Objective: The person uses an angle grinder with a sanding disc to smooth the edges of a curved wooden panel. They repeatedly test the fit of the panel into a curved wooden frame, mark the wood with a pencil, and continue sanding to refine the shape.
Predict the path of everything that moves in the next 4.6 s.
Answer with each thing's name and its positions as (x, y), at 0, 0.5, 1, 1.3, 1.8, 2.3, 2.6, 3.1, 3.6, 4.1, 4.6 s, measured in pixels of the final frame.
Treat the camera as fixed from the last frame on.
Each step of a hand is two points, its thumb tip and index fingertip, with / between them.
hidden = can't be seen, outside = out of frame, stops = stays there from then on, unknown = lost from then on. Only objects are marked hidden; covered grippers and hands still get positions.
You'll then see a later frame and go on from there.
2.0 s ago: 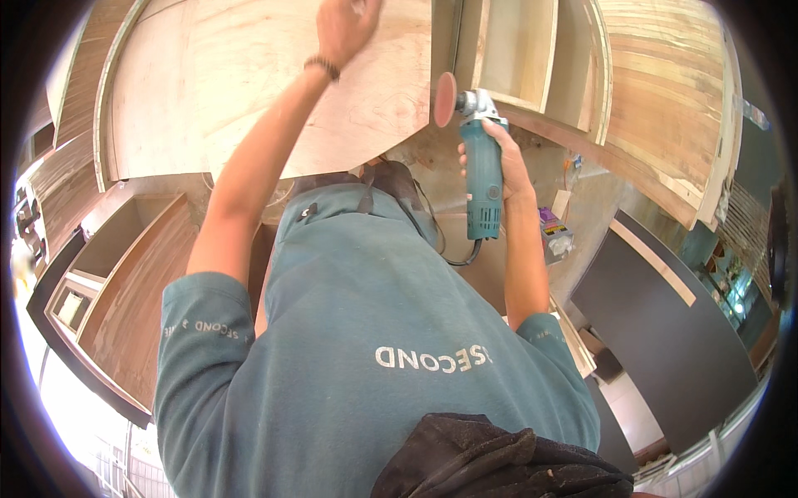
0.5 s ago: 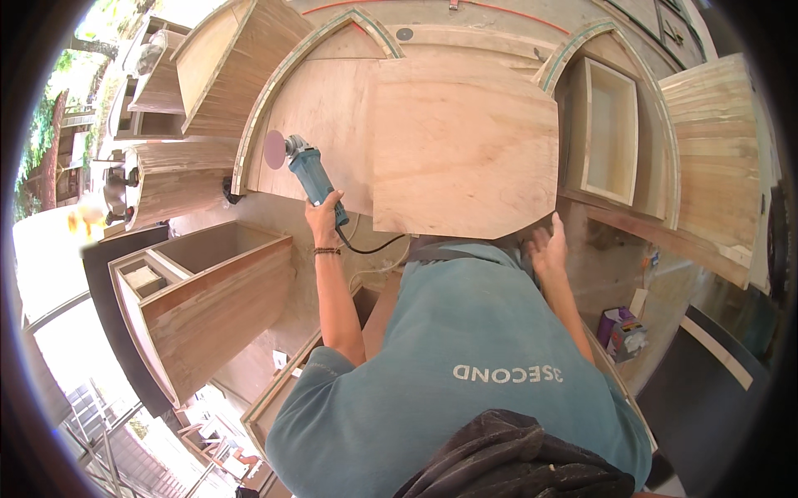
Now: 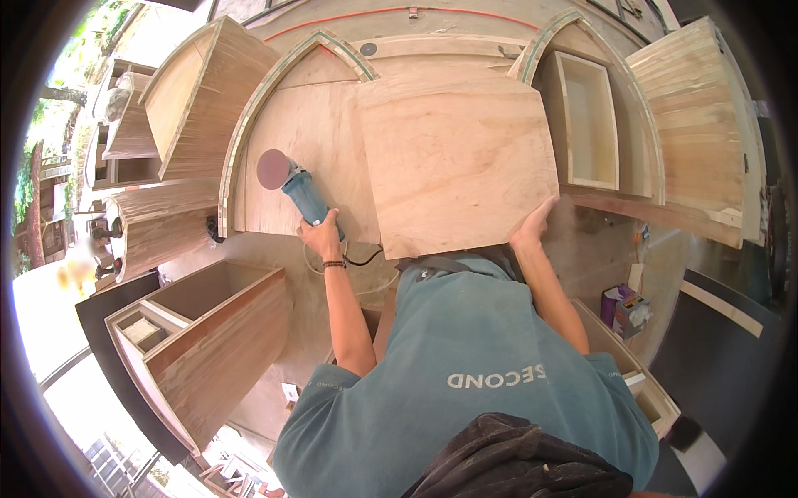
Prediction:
plywood panel with angled corners: (456, 164) (543, 116) (627, 153) (593, 159) (572, 157) (567, 156) (568, 157) (559, 155) (561, 138) stops
left hand: (335, 210)/(312, 213) (335, 210)/(297, 217) (530, 160)/(529, 167) (541, 182)/(538, 197) (540, 191)/(533, 198) (530, 192)/(516, 201) (528, 193)/(514, 199) (526, 203)/(515, 200) (515, 191)/(514, 189) (512, 183)/(508, 185) (504, 188)/(504, 189)
right hand: (557, 196)/(540, 193) (663, 171)/(643, 161) (712, 131)/(696, 124) (651, 103)/(647, 107) (619, 107)/(623, 108) (628, 116)/(629, 112) (642, 191)/(639, 191) (622, 216)/(609, 215) (628, 202)/(620, 201) stops

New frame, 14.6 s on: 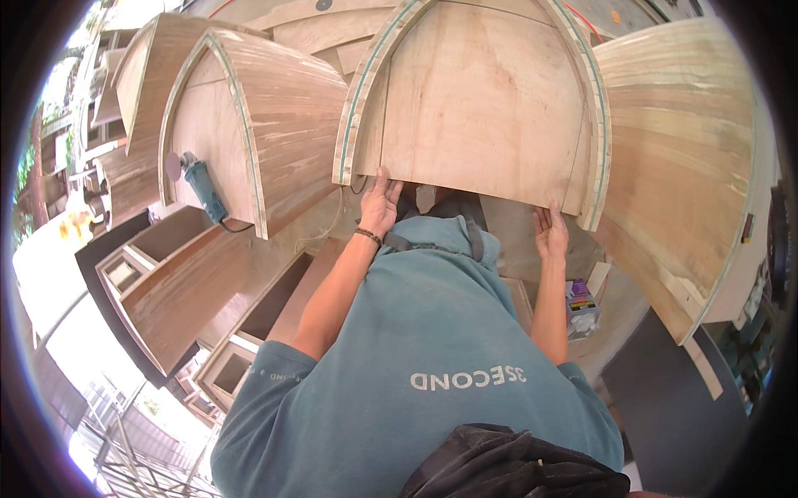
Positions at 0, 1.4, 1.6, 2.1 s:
left hand: (380, 171)/(387, 169) (388, 169)/(398, 170) (390, 170)/(399, 176) (437, 192)/(454, 157)
right hand: (555, 204)/(548, 201) (561, 201)/(554, 198) (558, 199)/(552, 198) (528, 196)/(522, 195)

